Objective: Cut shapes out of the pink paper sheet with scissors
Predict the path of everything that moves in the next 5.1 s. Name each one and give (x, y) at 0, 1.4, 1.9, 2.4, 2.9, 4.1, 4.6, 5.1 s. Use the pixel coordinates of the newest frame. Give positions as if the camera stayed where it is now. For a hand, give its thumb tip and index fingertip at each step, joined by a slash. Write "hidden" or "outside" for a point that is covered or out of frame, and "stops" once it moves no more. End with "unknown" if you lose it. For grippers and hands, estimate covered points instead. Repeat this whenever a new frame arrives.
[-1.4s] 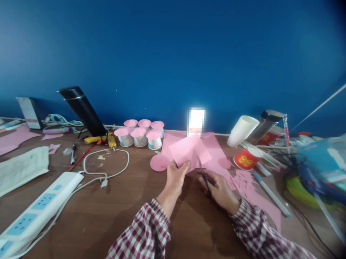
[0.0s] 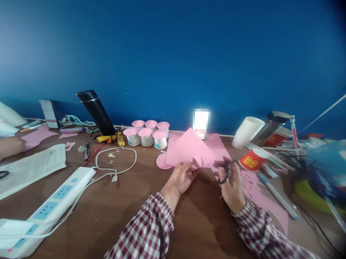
black-handled scissors: (226, 171) (218, 173) (217, 174) (201, 177) (201, 179) (205, 172) stops
small pink paper sheet: (190, 150) (199, 156) (186, 150) (178, 148) (178, 148) (187, 156) stops
left hand: (193, 159)/(192, 161) (200, 167)/(200, 162) (192, 160)/(189, 158) (186, 156)/(183, 155) (185, 157)/(182, 154) (196, 164)/(195, 160) stops
right hand: (220, 166)/(223, 157) (210, 173)/(210, 168) (209, 176)/(209, 167) (198, 182)/(194, 178) (197, 184)/(193, 180) (201, 177)/(198, 176) stops

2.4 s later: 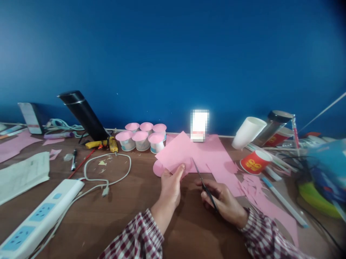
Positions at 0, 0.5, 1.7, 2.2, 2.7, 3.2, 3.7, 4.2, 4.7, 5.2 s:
small pink paper sheet: (176, 153) (177, 153) (187, 163) stops
left hand: (186, 163)/(183, 161) (185, 164)/(181, 159) (197, 172)/(196, 167) (197, 171)/(196, 168) (197, 171)/(196, 170) (196, 171)/(196, 171) (196, 171)/(196, 169) stops
right hand: (200, 192)/(195, 186) (199, 193)/(195, 189) (204, 187)/(199, 184) (204, 186)/(201, 184) (204, 187)/(201, 186) (203, 186)/(204, 190) stops

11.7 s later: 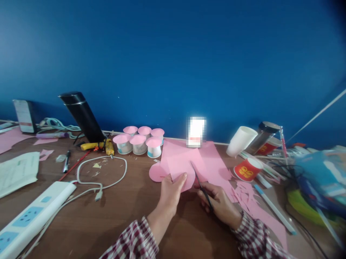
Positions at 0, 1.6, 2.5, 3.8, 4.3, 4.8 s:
black-handled scissors: (201, 186) (204, 188) (209, 188) (212, 177) (212, 177) (209, 178)
small pink paper sheet: (183, 167) (185, 170) (187, 174) (192, 180) (196, 183) (194, 178)
left hand: (187, 172)/(187, 172) (191, 177)/(189, 176) (195, 182)/(189, 180) (199, 185)/(200, 181) (199, 188)/(199, 182) (196, 185)/(197, 181)
right hand: (197, 192)/(193, 188) (202, 189)/(198, 193) (204, 189)/(203, 198) (211, 178)/(204, 178) (209, 178)/(205, 177) (205, 181)/(206, 176)

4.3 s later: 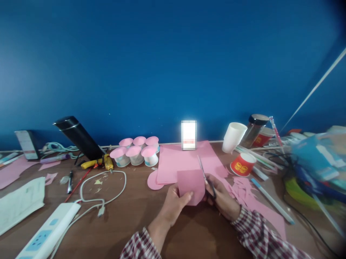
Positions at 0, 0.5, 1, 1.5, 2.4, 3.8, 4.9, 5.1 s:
black-handled scissors: (205, 179) (203, 180) (209, 179) (209, 176) (210, 179) (213, 177) (207, 176) (206, 175)
small pink paper sheet: (191, 186) (188, 182) (188, 178) (190, 179) (187, 180) (186, 170) (186, 167) (188, 166)
left hand: (194, 192)/(195, 185) (190, 189)/(192, 185) (190, 187)/(191, 183) (191, 189)/(192, 184) (189, 190)/(188, 187) (185, 176)/(182, 175) (188, 175)/(187, 176) (187, 175)/(186, 176)
right hand: (202, 181)/(200, 180) (199, 184)/(201, 179) (203, 181)/(205, 172) (204, 178)/(211, 183) (205, 183)/(206, 180) (207, 179)/(212, 179) (201, 179)/(204, 169) (201, 176)/(204, 168)

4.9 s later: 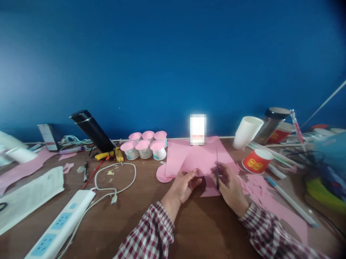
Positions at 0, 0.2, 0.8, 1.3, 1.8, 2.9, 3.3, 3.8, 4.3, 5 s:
black-handled scissors: (217, 170) (217, 170) (214, 171) (214, 171) (214, 171) (213, 174) (220, 170) (223, 173) (208, 177) (217, 174)
small pink paper sheet: (196, 161) (198, 160) (194, 159) (193, 158) (195, 158) (177, 174) (174, 176) (175, 175) (178, 164) (195, 156)
left hand: (197, 169)/(197, 170) (196, 169)/(196, 170) (195, 168)/(192, 169) (194, 167)/(191, 169) (194, 167)/(191, 168) (181, 185)/(177, 180) (176, 185)/(172, 181) (178, 188)/(174, 182) (181, 176)/(178, 172) (198, 164)/(193, 163)
right hand: (211, 173)/(214, 164) (212, 170)/(214, 162) (212, 173)/(212, 163) (212, 172)/(212, 164) (211, 174)/(211, 165) (208, 177)/(210, 169) (213, 173)/(215, 168) (215, 179)/(218, 172) (203, 182)/(204, 172) (212, 176)/(210, 167)

